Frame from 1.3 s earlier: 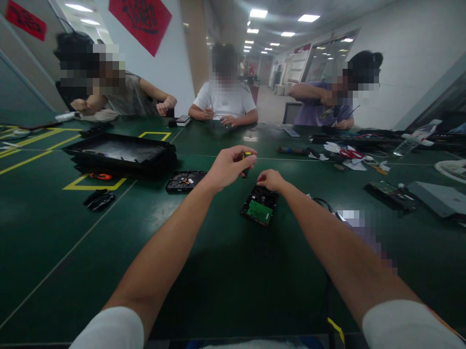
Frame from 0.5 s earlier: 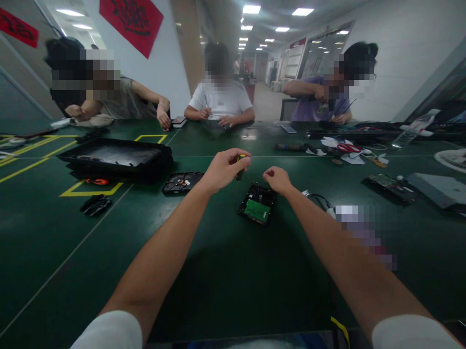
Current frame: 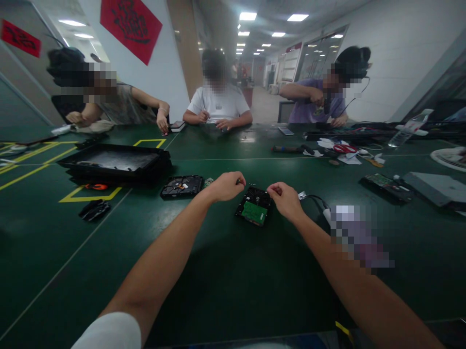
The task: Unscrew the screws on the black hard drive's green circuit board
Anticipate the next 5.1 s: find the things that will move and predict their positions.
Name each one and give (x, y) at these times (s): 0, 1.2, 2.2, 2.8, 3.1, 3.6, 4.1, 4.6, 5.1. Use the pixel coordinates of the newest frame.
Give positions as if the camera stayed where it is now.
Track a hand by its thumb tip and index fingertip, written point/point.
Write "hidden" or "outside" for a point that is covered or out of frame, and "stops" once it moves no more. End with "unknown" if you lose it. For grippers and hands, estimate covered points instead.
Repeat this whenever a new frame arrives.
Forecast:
left hand: (241, 185)/(244, 186) (240, 204)/(237, 210) (241, 216)/(243, 197) (247, 218)/(236, 204) (244, 213)/(235, 203) (249, 193)/(244, 194) (246, 221)/(254, 193) (247, 227)/(252, 194) (243, 228)/(255, 196)
right hand: (269, 189)/(269, 190) (273, 196)/(272, 197) (267, 197)/(267, 198) (272, 193)/(273, 194) (274, 192)/(273, 192) (274, 194)/(274, 193) (273, 193)/(274, 193) (266, 199)/(268, 201) (262, 204)/(263, 206)

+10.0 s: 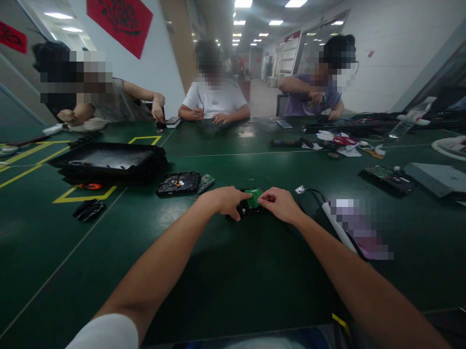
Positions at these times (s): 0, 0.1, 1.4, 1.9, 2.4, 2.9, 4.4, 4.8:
yellow and black screwdriver: hidden hidden hidden (257, 176) (268, 177) (279, 174) stops
right hand: (260, 200)/(261, 202) (260, 199)/(261, 201) (264, 190)/(264, 188) (258, 194)/(261, 182) (268, 187)/(269, 182) (272, 182)/(284, 160) (271, 182)/(281, 161) (271, 182)/(279, 160)

